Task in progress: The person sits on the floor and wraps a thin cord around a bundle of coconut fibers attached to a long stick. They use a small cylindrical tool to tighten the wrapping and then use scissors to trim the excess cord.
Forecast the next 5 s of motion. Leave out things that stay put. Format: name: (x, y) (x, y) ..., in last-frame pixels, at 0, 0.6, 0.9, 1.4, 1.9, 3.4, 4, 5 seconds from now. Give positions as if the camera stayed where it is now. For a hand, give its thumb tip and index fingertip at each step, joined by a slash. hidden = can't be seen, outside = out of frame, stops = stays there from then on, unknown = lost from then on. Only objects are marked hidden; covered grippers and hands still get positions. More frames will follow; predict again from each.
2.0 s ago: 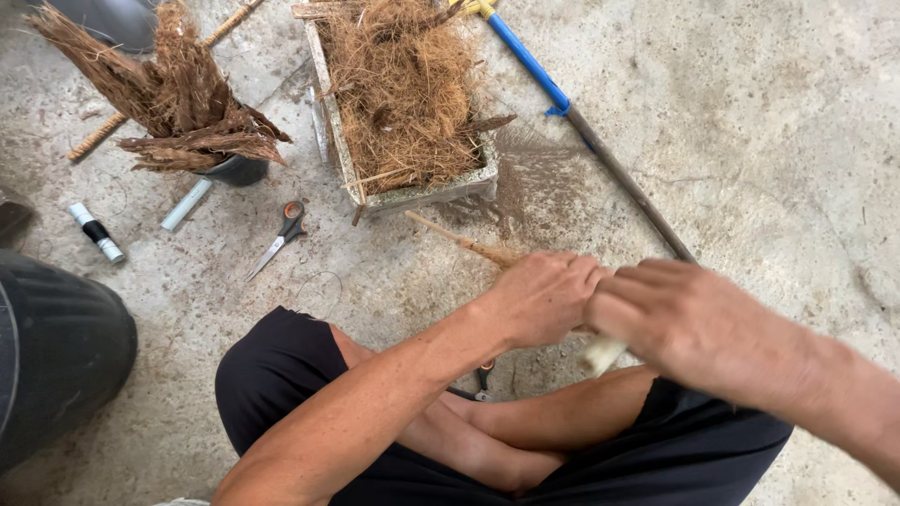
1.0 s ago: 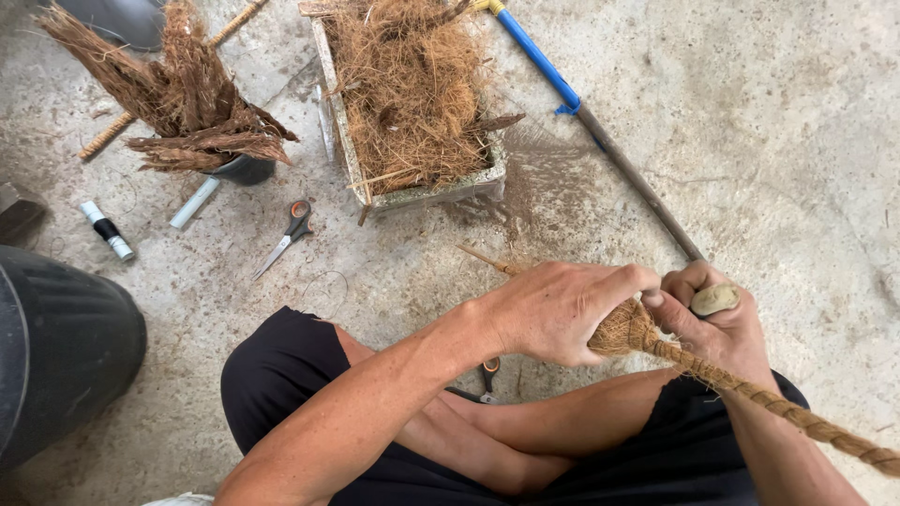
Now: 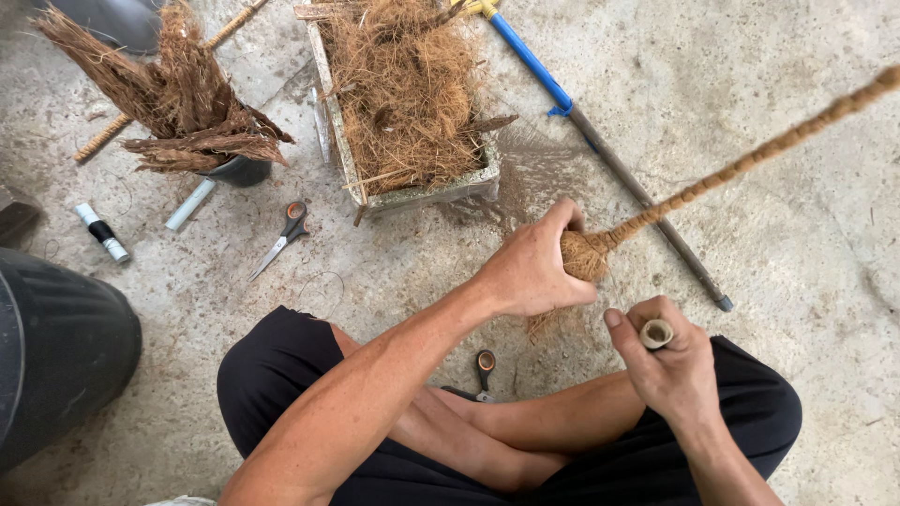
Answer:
stick wrapped with coconut fiber bundle: (585, 254) (580, 240) (574, 233) (573, 236) (569, 231) (604, 308) (614, 365) (618, 353)
pale tube spool of black thread: (657, 333) (597, 345) (612, 354) (591, 363) (624, 361) (562, 388) (702, 286) (693, 266)
left hand: (588, 295)/(581, 234) (576, 269)/(554, 214) (573, 262)/(552, 209) (571, 265)/(546, 207) (570, 259)/(542, 206) (600, 312)/(580, 302) (594, 389)/(630, 321) (619, 380)/(651, 327)
right hand: (611, 318)/(629, 335) (569, 327)/(593, 336) (583, 330)/(607, 343) (563, 343)/(587, 351) (590, 337)/(615, 355) (568, 388)/(576, 375) (652, 335)/(681, 329) (651, 279)/(683, 265)

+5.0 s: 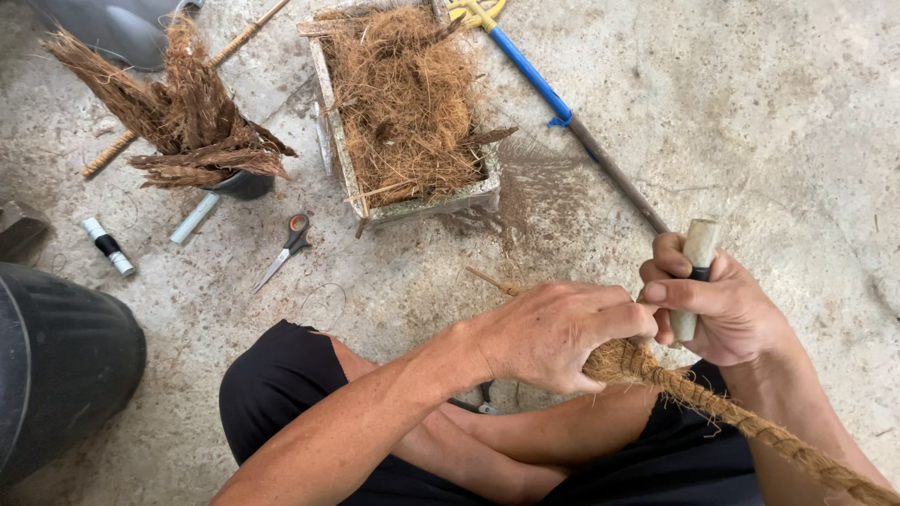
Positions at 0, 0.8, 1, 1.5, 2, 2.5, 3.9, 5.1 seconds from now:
stick wrapped with coconut fiber bundle: (619, 363) (585, 277) (579, 267) (577, 274) (586, 283) (578, 281) (576, 274) (573, 271)
pale tube spool of black thread: (693, 275) (667, 263) (688, 261) (719, 262) (686, 280) (660, 294) (661, 322) (644, 352)
left hand: (621, 390)/(651, 337) (599, 315)/(594, 255) (585, 308)/(586, 247) (584, 313)/(581, 257) (589, 324)/(592, 264) (591, 323)/(591, 266) (597, 304)/(590, 259) (592, 298)/(581, 251)
right hand: (652, 288)/(684, 274) (620, 260)/(641, 267) (641, 263)/(672, 282) (656, 264)/(697, 286) (641, 264)/(632, 292) (609, 301)/(615, 303) (609, 313)/(617, 318) (601, 339)/(603, 349)

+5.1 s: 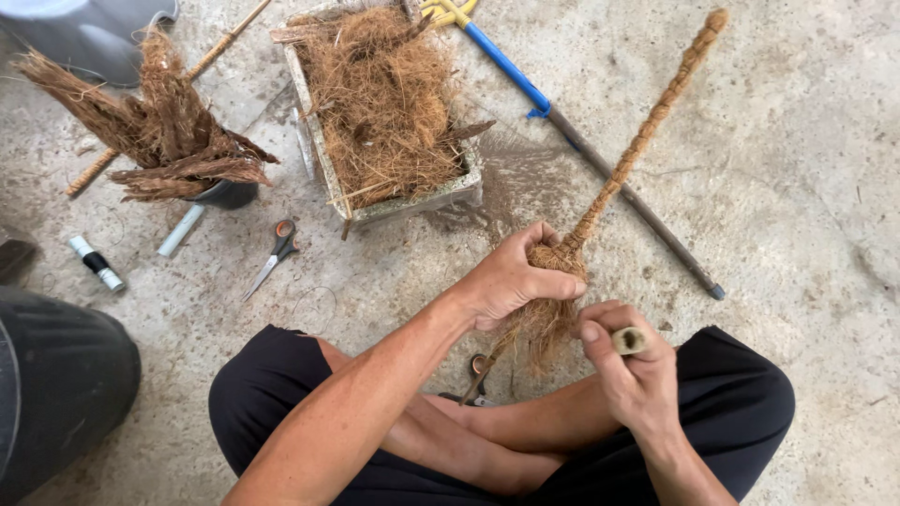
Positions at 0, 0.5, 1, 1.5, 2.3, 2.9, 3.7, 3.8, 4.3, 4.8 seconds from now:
stick wrapped with coconut fiber bundle: (557, 263) (563, 278) (568, 274) (562, 263) (551, 249) (508, 199) (584, 264) (593, 271) (575, 258) (566, 256)
pale tube spool of black thread: (630, 340) (656, 330) (648, 330) (648, 340) (618, 327) (503, 400) (596, 306) (606, 296) (649, 253) (670, 290)
left hand: (575, 288)/(566, 243) (576, 306)/(585, 263) (583, 302)/(583, 256) (585, 288)/(570, 248) (597, 258)/(552, 227) (533, 197)/(479, 199) (599, 265)/(605, 255) (609, 291)/(615, 263) (604, 268)/(601, 241) (602, 283)/(585, 251)
right hand: (588, 329)/(590, 339) (632, 319)/(628, 331) (610, 321)/(613, 333) (601, 332)/(604, 348) (583, 321)/(579, 334) (464, 387)/(487, 376) (603, 326)/(574, 279) (612, 324)/(583, 267) (591, 268)/(622, 268) (601, 307)/(645, 307)

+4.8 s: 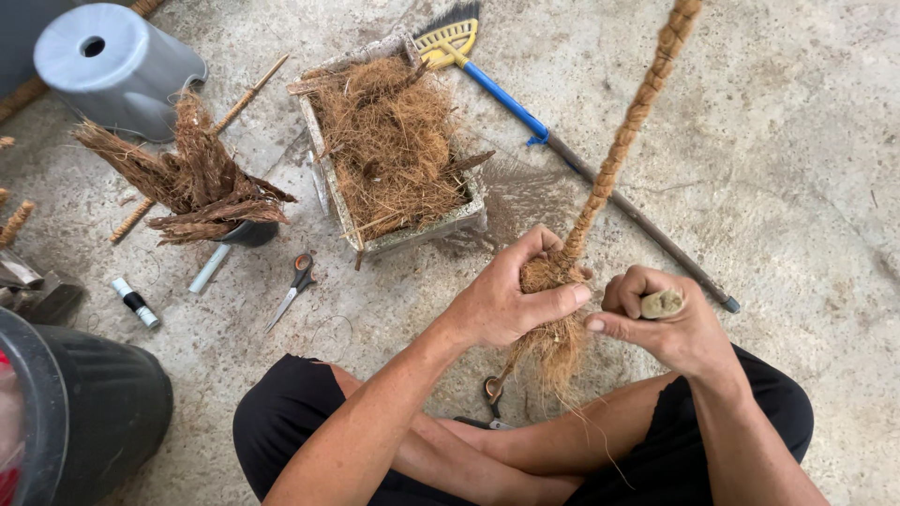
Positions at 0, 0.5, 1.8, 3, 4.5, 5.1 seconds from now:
stick wrapped with coconut fiber bundle: (553, 277) (553, 274) (571, 297) (547, 272) (560, 293) (552, 263)
pale tube spool of black thread: (661, 304) (612, 309) (622, 301) (667, 340) outside (658, 341)
left hand: (585, 301)/(572, 270) (595, 284)/(552, 253) (586, 353)/(592, 298) (557, 321)/(563, 278) (545, 328)/(535, 291) (570, 292)/(529, 234)
right hand: (596, 323)/(638, 321) (575, 325)/(592, 261) (581, 313)/(577, 274) (624, 355)/(644, 356) outside/(658, 482) (604, 349)/(603, 323)

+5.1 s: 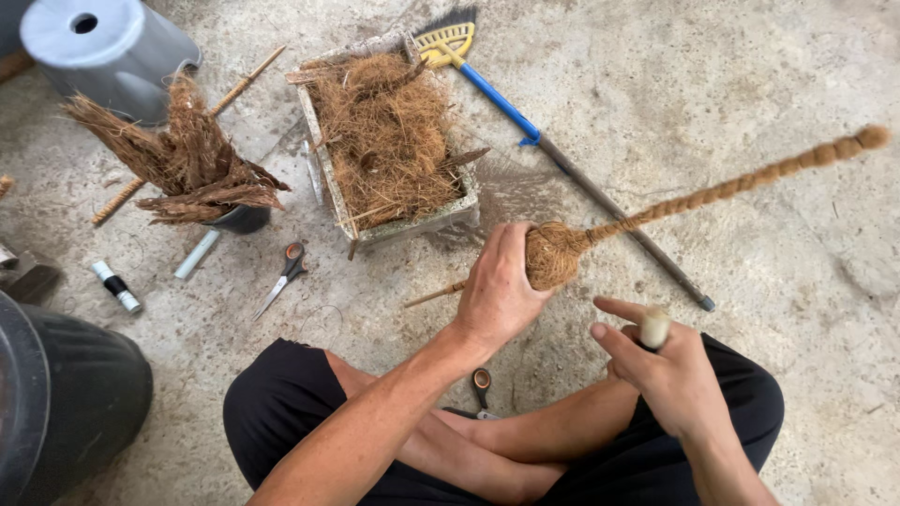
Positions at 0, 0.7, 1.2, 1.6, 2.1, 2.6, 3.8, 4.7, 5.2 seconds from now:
stick wrapped with coconut fiber bundle: (554, 254) (560, 253) (582, 269) (578, 273) (568, 260) (567, 276) (486, 308) (589, 370) (598, 356)
pale tube spool of black thread: (652, 330) (587, 354) (598, 331) (574, 362) (614, 366) (670, 372) (583, 400) (659, 285) (687, 282)
left hand: (571, 283)/(533, 226) (571, 280)/(538, 224) (577, 347)/(565, 241) (590, 301)/(580, 261) (577, 288)/(573, 260) (588, 327)/(586, 274) (562, 380)/(567, 348) (551, 401)/(560, 359) (564, 395)/(578, 345)
right hand: (601, 337)/(600, 314) (555, 332)/(581, 356) (557, 318)/(576, 346) (562, 351)/(567, 355) (580, 355)/(599, 365) (618, 353)/(640, 369) (604, 353)/(599, 362) (617, 319)/(633, 305) (633, 306)/(672, 315)

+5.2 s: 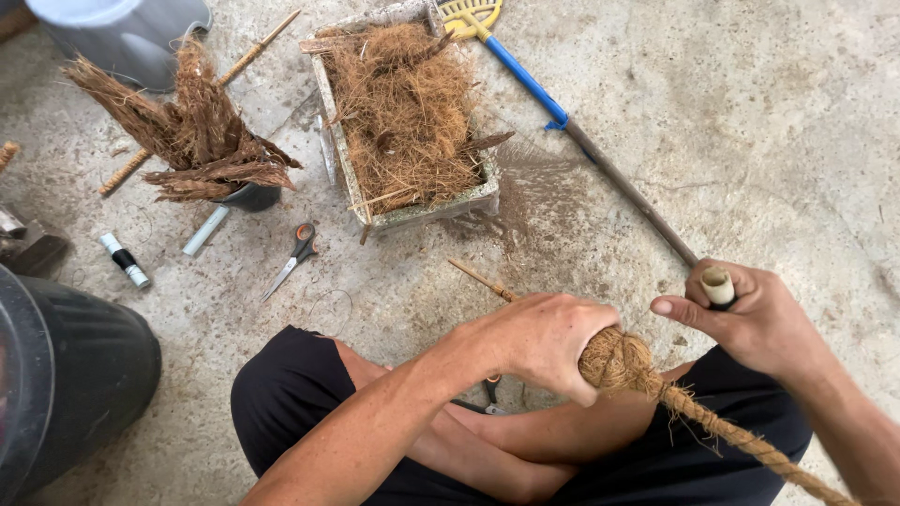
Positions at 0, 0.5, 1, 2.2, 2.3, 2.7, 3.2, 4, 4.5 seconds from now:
stick wrapped with coconut fiber bundle: (616, 360) (612, 314) (594, 270) (608, 298) (609, 304) (619, 343) (621, 356) (629, 381) (634, 367)
pale tube spool of black thread: (717, 287) (688, 341) (646, 367) (612, 413) (628, 400) (669, 340) (705, 321) (711, 348) (736, 328)
left hand: (578, 399)/(595, 347) (609, 362)/(616, 312) (609, 314)/(599, 207) (604, 329)/(610, 265) (602, 334)/(610, 272) (603, 362)/(622, 314) (609, 385)/(631, 331) (611, 411)/(629, 354) (616, 393)/(652, 332)
right hand: (656, 308)/(697, 320) (653, 332)/(660, 341) (604, 358)/(633, 357) (629, 384)/(637, 380) (639, 365)/(649, 365) (682, 333)/(676, 320) (667, 345)/(682, 316) (669, 351)/(702, 332) (673, 333)/(691, 341)

